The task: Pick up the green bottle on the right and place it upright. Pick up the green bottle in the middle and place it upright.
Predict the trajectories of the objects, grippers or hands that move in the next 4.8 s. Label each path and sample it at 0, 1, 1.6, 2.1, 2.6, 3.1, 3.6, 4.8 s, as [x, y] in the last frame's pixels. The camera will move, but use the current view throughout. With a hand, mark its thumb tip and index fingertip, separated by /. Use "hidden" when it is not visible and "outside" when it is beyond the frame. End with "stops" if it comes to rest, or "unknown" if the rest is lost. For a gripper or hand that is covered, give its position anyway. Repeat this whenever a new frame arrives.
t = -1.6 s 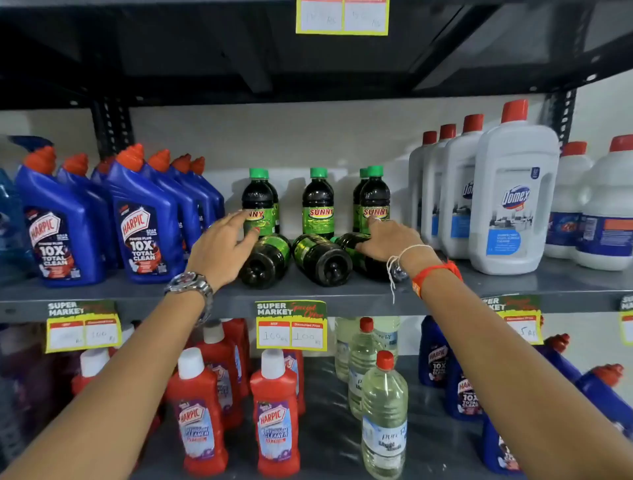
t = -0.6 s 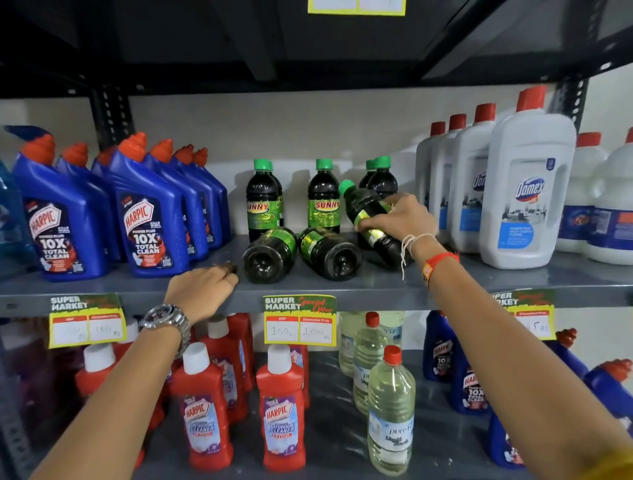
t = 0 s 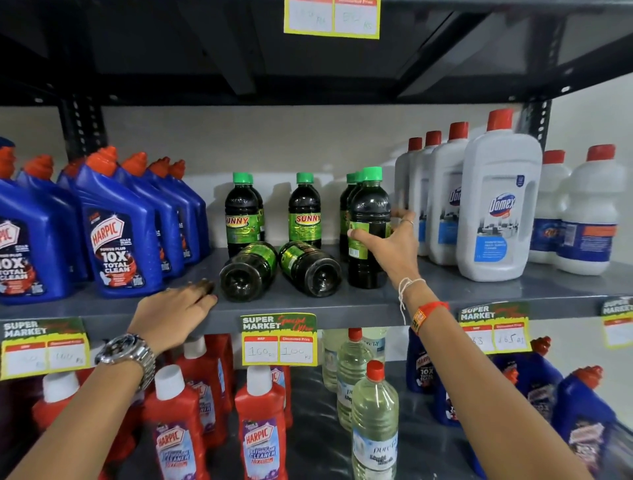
dark Sunny bottle with green cap: [309, 267] [309, 267] [309, 267] [309, 267] [308, 268] [298, 219] [295, 233] [301, 232]
left hand: [190, 307]/[220, 283] [203, 293]/[208, 283] [204, 293]/[204, 287] [205, 289]/[210, 281] [206, 294]/[212, 284] stops
right hand: [349, 231]/[391, 214] [358, 252]/[388, 225] [352, 253]/[389, 230] [290, 235]/[308, 205] [282, 270]/[302, 250] [270, 232]/[316, 192] [262, 247]/[324, 206] [289, 241]/[324, 209]

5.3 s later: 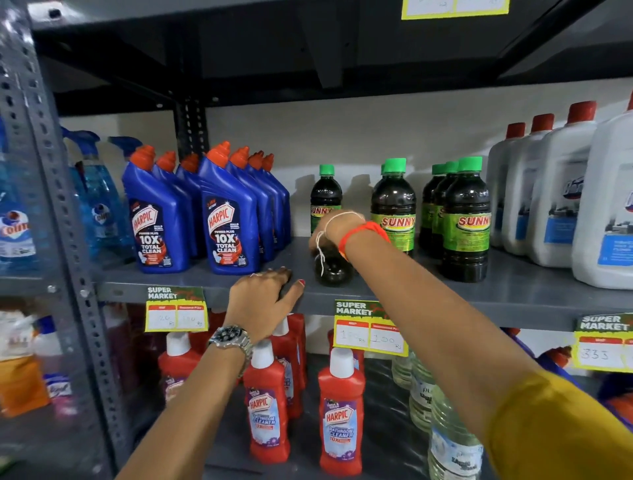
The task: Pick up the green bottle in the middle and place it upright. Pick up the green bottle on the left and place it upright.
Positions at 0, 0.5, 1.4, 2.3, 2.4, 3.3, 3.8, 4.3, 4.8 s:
dark Sunny bottle with green cap: [333, 261] [339, 261] [316, 221] [315, 222] [316, 221] [317, 220] [317, 219] [318, 219] [321, 222]
left hand: [301, 280]/[289, 277] [301, 281]/[290, 276] [300, 281]/[292, 276] [300, 280]/[291, 272] [300, 280]/[292, 273] [320, 264]/[288, 236] [332, 265]/[311, 245] [334, 263]/[305, 243] [332, 278]/[301, 288]
right hand: [312, 243]/[323, 230] [316, 236]/[332, 226] [295, 231]/[326, 187] [303, 249]/[327, 218] [307, 250]/[326, 219] [380, 240]/[401, 215] [376, 266]/[409, 240] [387, 258]/[419, 235] [444, 267]/[490, 239]

